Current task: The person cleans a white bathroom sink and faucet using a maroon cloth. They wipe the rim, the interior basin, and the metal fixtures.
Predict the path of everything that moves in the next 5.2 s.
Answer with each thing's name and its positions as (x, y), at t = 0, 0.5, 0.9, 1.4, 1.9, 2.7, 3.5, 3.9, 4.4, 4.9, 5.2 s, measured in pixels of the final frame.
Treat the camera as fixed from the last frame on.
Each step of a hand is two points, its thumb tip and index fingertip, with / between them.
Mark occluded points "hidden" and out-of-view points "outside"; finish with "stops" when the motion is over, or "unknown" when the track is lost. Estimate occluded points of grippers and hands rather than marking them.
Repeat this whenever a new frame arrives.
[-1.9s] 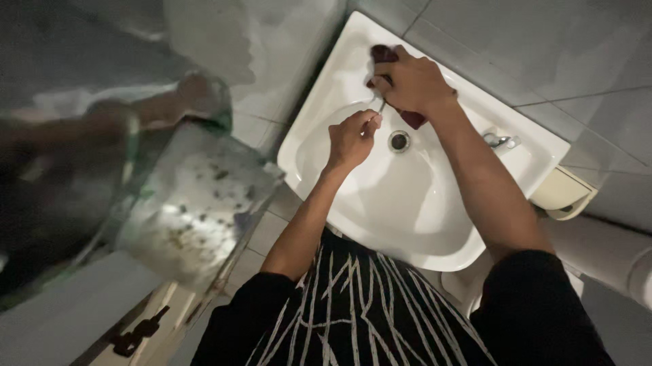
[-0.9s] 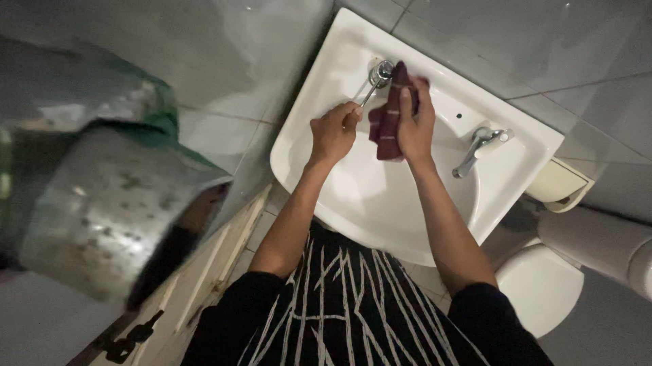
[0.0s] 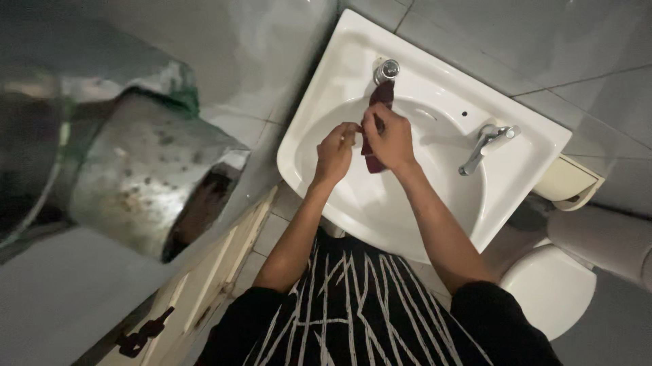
maroon striped cloth: (377, 124) (383, 178) (389, 128) (382, 128) (382, 131) (384, 124) (380, 132) (381, 126) (382, 120) (386, 126) (386, 131)
left hand: (352, 127)/(359, 128) (369, 112)/(373, 115) (375, 113)/(371, 111) (378, 118)/(354, 113) (378, 118)/(354, 105) (378, 122)/(359, 107) (377, 119)/(359, 97) stops
right hand: (367, 114)/(367, 116) (385, 157)/(379, 155) (399, 92)/(380, 99) (389, 91)/(368, 100) (386, 99)/(366, 105) (392, 88)/(372, 97) (385, 100)/(371, 107) (384, 87)/(370, 96) (390, 77)/(374, 89) (387, 86)/(376, 99) (382, 91)/(374, 103)

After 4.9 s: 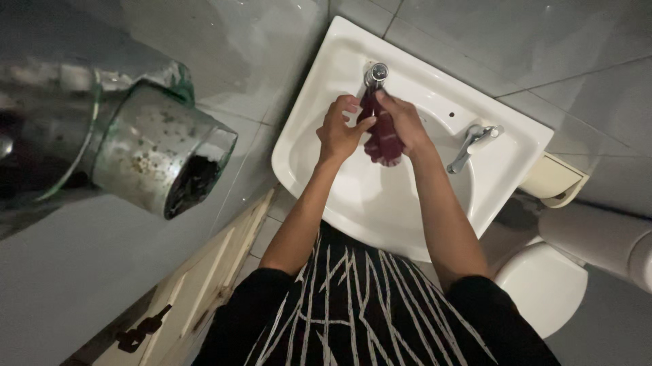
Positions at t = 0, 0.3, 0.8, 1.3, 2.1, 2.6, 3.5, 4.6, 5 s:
maroon striped cloth: (381, 130) (381, 135) (383, 135) (395, 92) (392, 82) (394, 85) (395, 96) (397, 90) (388, 93)
left hand: (373, 123)/(355, 103) (373, 123)/(357, 103) (371, 122)/(357, 101) (376, 117)/(374, 110) (376, 120)/(372, 119) stops
right hand: (382, 92)/(371, 104) (377, 97)/(369, 108) (379, 102)/(371, 109) (394, 92)/(391, 70) (391, 94)/(378, 71) (393, 97)/(379, 69) (395, 104)/(382, 75) (400, 84)/(394, 49) (382, 92)/(373, 65)

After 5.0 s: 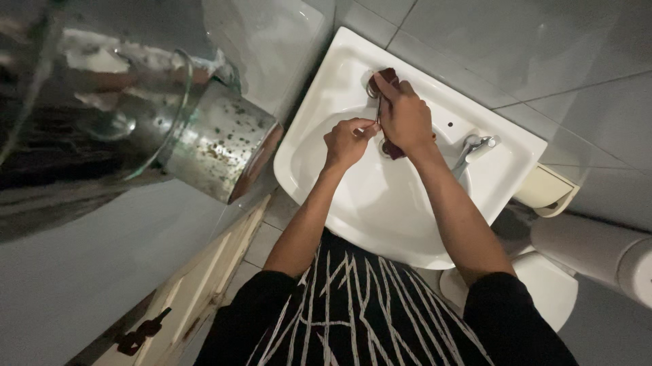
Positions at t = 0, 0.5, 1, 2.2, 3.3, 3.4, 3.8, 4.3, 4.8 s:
maroon striped cloth: (390, 102) (392, 94) (391, 123) (383, 117) (473, 199) (472, 202) (488, 205) (497, 207) (485, 223)
chrome soap dispenser pump with thin spout: (377, 94) (376, 92) (374, 83) (373, 82) (364, 97) stops
left hand: (379, 127)/(375, 127) (378, 127)/(373, 125) (343, 109)/(346, 103) (327, 93)/(335, 86) (379, 166)/(376, 160) (402, 180)/(402, 171) (470, 185)/(471, 171) (474, 186)/(476, 172) (476, 187)/(473, 175)
right hand: (385, 100)/(376, 74) (393, 103)/(377, 74) (394, 103)/(389, 81) (387, 91)/(372, 74) (480, 194)/(485, 164) (471, 201)/(470, 172) (489, 203)/(486, 174) (499, 204)/(494, 175) (490, 209)/(485, 186)

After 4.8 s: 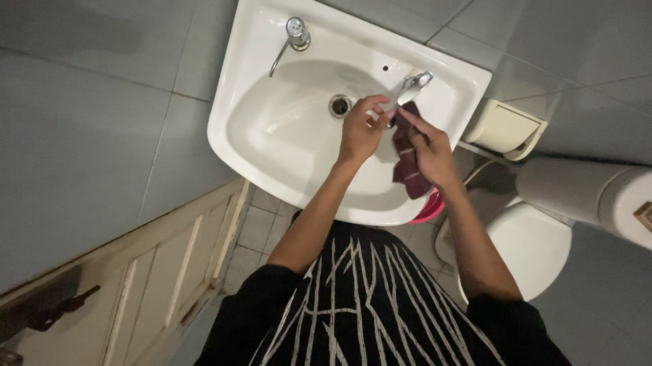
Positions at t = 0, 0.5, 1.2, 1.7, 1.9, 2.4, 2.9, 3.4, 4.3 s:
maroon striped cloth: (409, 150) (403, 155) (386, 177) (378, 173) (378, 163) (408, 152) (423, 87) (411, 88) (356, 57)
left hand: (392, 113)/(388, 99) (388, 119)/(373, 107) (354, 142)/(358, 138) (368, 158)/(368, 140) (362, 142)/(362, 128) (360, 148)/(347, 128) (387, 141)/(380, 119) (367, 136)/(366, 124) (342, 89)/(342, 56)
right hand: (413, 135)/(402, 110) (405, 137)/(392, 112) (386, 170)/(367, 142) (380, 188)/(426, 127) (384, 196)/(403, 150) (449, 184)/(446, 181) (403, 102)/(413, 90) (396, 89)/(405, 80) (350, 113)/(356, 68)

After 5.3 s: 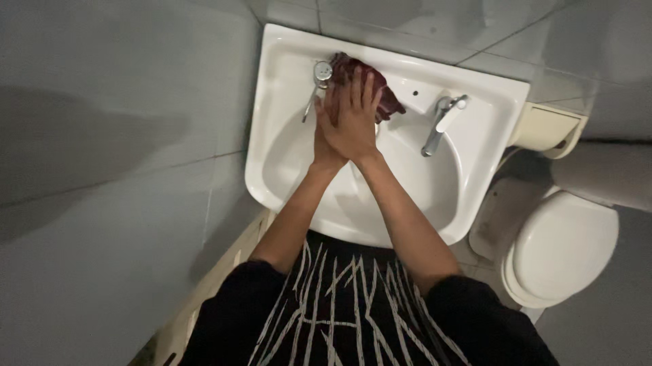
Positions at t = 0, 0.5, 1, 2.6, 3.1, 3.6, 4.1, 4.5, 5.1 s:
maroon striped cloth: (363, 85) (388, 87) (379, 95) (389, 142) (412, 198) (384, 225) (309, 216) (265, 191) (367, 207)
left hand: (366, 122)/(356, 89) (385, 132)/(379, 93) (368, 146)/(355, 113) (394, 166)/(384, 146) (434, 204)/(419, 196) (393, 230)/(385, 238) (308, 218)/(306, 220) (272, 197)/(270, 199) (337, 205)/(340, 197)
right hand: (320, 109)/(346, 77) (354, 100)/(391, 77) (339, 111)/(357, 109) (399, 166)/(392, 143) (409, 235)/(409, 210) (370, 253)/(376, 251) (289, 240)/(294, 226) (264, 216)/(267, 213) (380, 199)/(397, 188)

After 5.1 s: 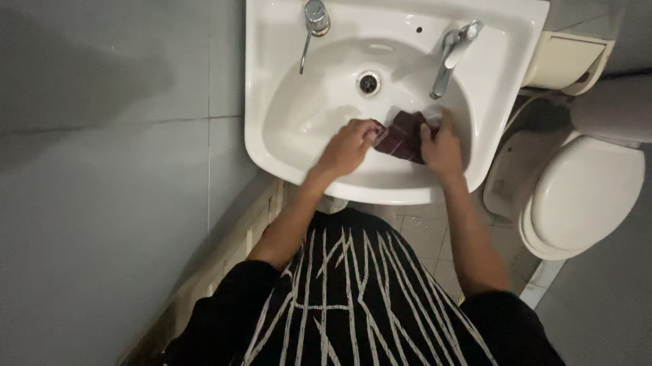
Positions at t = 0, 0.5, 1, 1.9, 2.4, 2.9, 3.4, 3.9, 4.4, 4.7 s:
maroon striped cloth: (404, 137) (398, 114) (325, 85) (336, 161) (416, 169) (286, 144) (270, 150) (267, 34) (223, 33) outside
left hand: (373, 135)/(374, 128) (383, 146)/(392, 120) (317, 123)/(315, 95) (338, 183)/(330, 159) (397, 181)/(396, 165) (292, 154)/(278, 134) (264, 164)/(268, 144) (246, 149)/(238, 123) (239, 110)/(222, 84) (240, 41)/(210, 7)
right hand: (418, 127)/(435, 116) (390, 137)/(403, 104) (320, 113)/(320, 75) (323, 178)/(325, 162) (387, 194)/(400, 166) (291, 189)/(288, 158) (285, 182)/(270, 156) (252, 72)/(257, 36) (221, 64)/(218, 27) outside

